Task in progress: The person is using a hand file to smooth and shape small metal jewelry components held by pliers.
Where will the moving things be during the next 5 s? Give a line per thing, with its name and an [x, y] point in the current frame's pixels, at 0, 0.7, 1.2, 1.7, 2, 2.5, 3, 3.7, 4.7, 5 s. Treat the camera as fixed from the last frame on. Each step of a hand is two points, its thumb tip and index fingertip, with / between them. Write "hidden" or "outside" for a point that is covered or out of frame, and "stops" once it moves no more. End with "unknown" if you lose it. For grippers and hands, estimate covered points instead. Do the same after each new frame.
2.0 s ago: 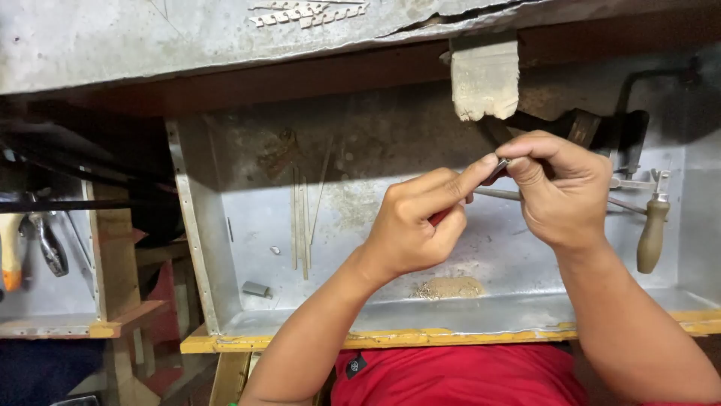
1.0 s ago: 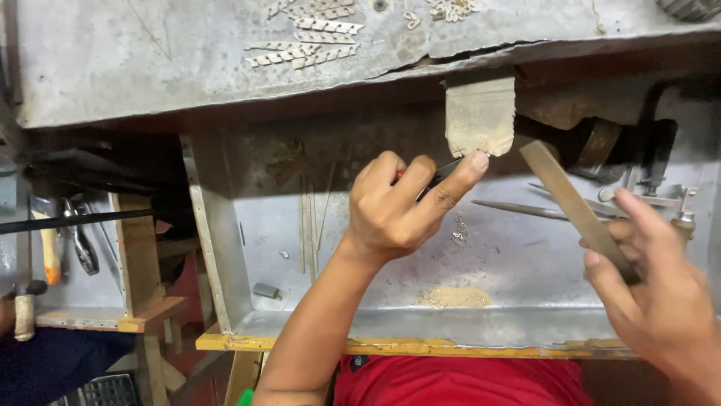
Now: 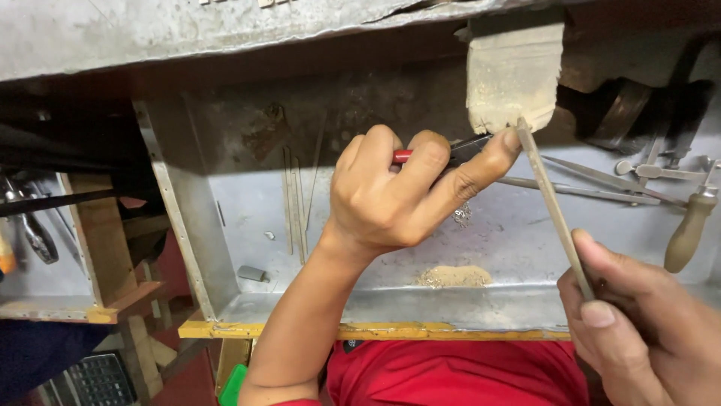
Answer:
large flat hand file: [558, 214] [558, 212] [571, 217] [554, 173] [558, 177] [676, 171] [680, 158] [607, 193] [523, 133] [582, 157]
red-handled pliers: [451, 152] [451, 152] [453, 150] [453, 150] [456, 152] [484, 222] [488, 226] [482, 191] [449, 152] [450, 150]
small metal jewelry link: [513, 126] [508, 126] [519, 128] [535, 154] [544, 169] [559, 192] [561, 197] [521, 164] [516, 138] [515, 130]
left hand: [513, 140]/[514, 134] [471, 139]/[513, 131] [494, 143]/[518, 135] [493, 141]/[515, 133] [507, 144]/[517, 129] [505, 225]/[532, 195] [512, 230]/[536, 197] [482, 189]/[503, 166] [465, 152]/[506, 131] [465, 146]/[504, 134]
right hand: [598, 309]/[584, 229] [596, 306]/[587, 231] [606, 318]/[599, 244] [609, 276]/[580, 198] [609, 283]/[581, 197] [573, 197]/[583, 181] [571, 191]/[558, 187] [551, 233]/[542, 225] [572, 220]/[569, 168] [633, 265]/[620, 200]

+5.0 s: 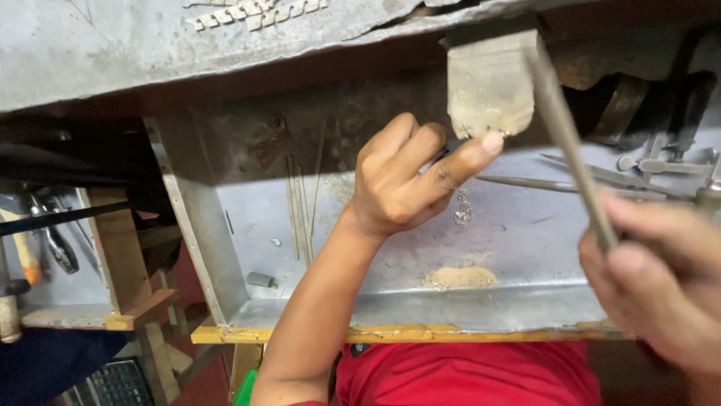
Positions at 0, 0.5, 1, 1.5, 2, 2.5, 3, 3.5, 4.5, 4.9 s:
large flat hand file: [572, 158] [470, 114] [507, 137] [550, 200] [564, 197] [563, 113] [468, 129] [514, 176] [706, 148] [703, 125]
red-handled pliers: [442, 156] [440, 153] [442, 152] [444, 150] [447, 151] [445, 151] [442, 158] [444, 157] [450, 160] [485, 212]
small metal jewelry link: [504, 134] [501, 136] [499, 138] [496, 140] [497, 141] [491, 139] hidden hidden [510, 142] [555, 181]
left hand: [456, 151]/[493, 138] [459, 155]/[488, 137] [457, 153]/[493, 143] [477, 146]/[490, 147] [467, 152]/[491, 148] [461, 159]/[487, 145] [463, 170]/[482, 153] [462, 162]/[486, 157] [459, 163]/[496, 148] [508, 218]/[534, 179]
right hand: [627, 263]/[611, 199] [547, 206]/[534, 142] [567, 225]/[555, 173] [617, 289]/[583, 232] [631, 294]/[602, 228] [618, 232]/[602, 145] [540, 214]/[522, 159] [574, 263]/[559, 204] [566, 179]/[565, 157] [566, 178]/[556, 172]

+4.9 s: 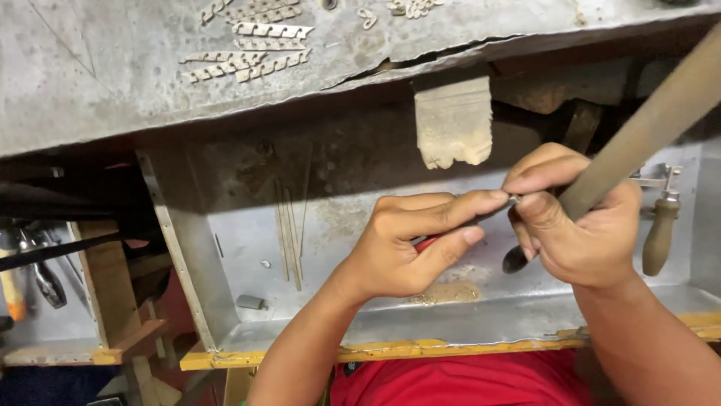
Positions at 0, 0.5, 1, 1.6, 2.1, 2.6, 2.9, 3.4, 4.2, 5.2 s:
large flat hand file: [631, 147] [640, 150] [528, 232] [553, 216] [525, 155] [475, 150] [625, 185] [625, 179] [535, 228] [519, 198]
red-handled pliers: [456, 229] [462, 208] [420, 190] [420, 183] [420, 188] [422, 189] [437, 200] [451, 238] [423, 189] [421, 182]
small metal jewelry link: [515, 198] [511, 192] [480, 165] hidden hidden hidden [491, 172] [518, 201] hidden hidden
left hand: [477, 233]/[496, 197] [462, 222]/[495, 197] [408, 183]/[469, 171] [446, 167]/[472, 173] [418, 175]/[469, 166] [418, 181]/[472, 170] [429, 202]/[465, 183] [475, 238]/[496, 201] [426, 174]/[473, 171] [452, 167]/[478, 174]
right hand: [524, 195]/[516, 189] [536, 193]/[520, 164] [578, 307]/[550, 253] [603, 291]/[574, 241] [562, 246]/[533, 167] [534, 230]/[517, 181] [544, 186]/[549, 155] [525, 196]/[537, 192] [573, 303]/[557, 243] [563, 273]/[533, 208]

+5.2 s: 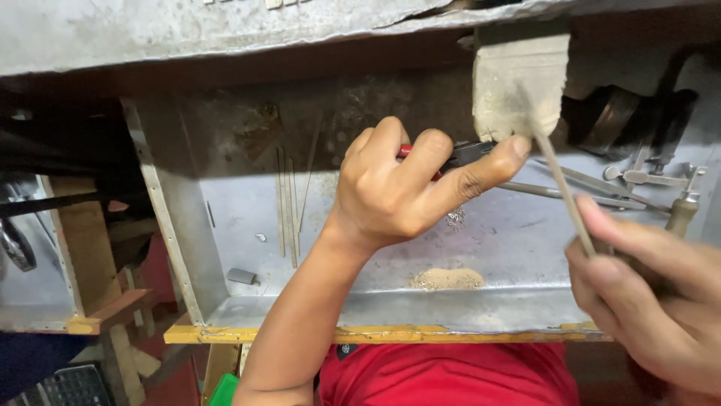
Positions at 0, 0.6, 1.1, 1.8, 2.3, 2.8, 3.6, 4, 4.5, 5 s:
large flat hand file: [560, 180] [569, 191] [691, 180] [689, 156] [679, 146] [686, 150] [588, 181] [548, 224] [585, 172] [505, 114]
red-handled pliers: [454, 155] [452, 154] [475, 174] [484, 217] [485, 215] [490, 217] [454, 164] [454, 158] [454, 150] [454, 149]
small metal jewelry link: hidden hidden [547, 164] [563, 198] [560, 191] [567, 193] [520, 140] [521, 143] [517, 138] hidden
left hand: [489, 141]/[525, 148] [488, 142]/[523, 143] [472, 176]/[519, 166] [505, 227]/[532, 192] [506, 221]/[533, 188] [514, 223]/[540, 190] [465, 157]/[504, 148] [467, 161]/[509, 150] [480, 140]/[508, 147] [474, 140]/[512, 136]
right hand: [600, 264]/[576, 192] [606, 282]/[591, 210] [592, 175]/[602, 136] [574, 203]/[562, 188] [567, 193]/[560, 181] [573, 193]/[561, 183] [591, 278]/[626, 207] [584, 300]/[579, 245] [629, 266]/[615, 200] [559, 202]/[554, 150]

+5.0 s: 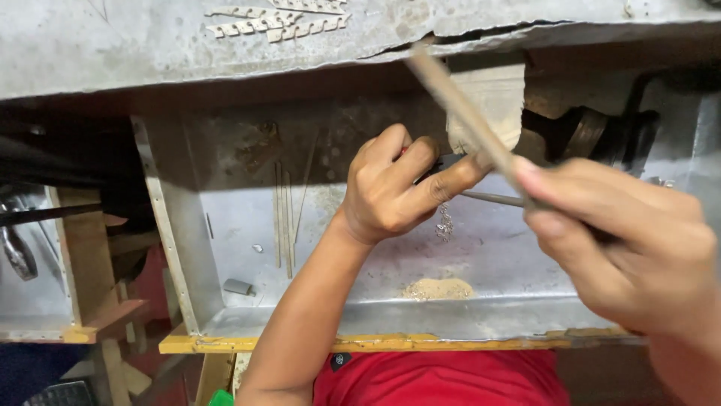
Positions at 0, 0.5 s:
large flat hand file: [482, 133] [494, 150]
left hand: [457, 156]/[489, 152] [456, 172]/[487, 161]
right hand: [532, 211]/[526, 164] [541, 232]/[533, 192]

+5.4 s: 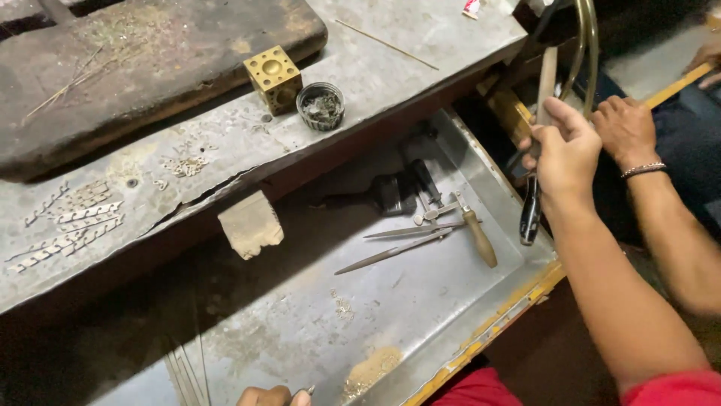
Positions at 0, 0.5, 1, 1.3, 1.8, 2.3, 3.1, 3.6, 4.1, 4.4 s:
large flat hand file: [542, 118] [480, 149] [350, 242] [344, 250] [338, 250] [331, 253] [376, 202] [356, 255] [349, 275] [315, 256]
red-handled pliers: hidden hidden [290, 335] [285, 331] [284, 326] [277, 334] [277, 304] [263, 266] [257, 263] hidden
small metal jewelry link: hidden hidden [298, 329] [308, 315] [307, 312] [298, 317] [305, 282] [294, 239] [290, 244] hidden
right hand: [537, 133]/[547, 101] [447, 206]/[500, 165] [365, 266]/[355, 239] [359, 273]/[345, 236] [360, 272]/[346, 234] [354, 274]/[342, 236] [382, 252]/[379, 213] [390, 289]/[366, 259] [390, 312]/[367, 280] [363, 294]/[340, 264]

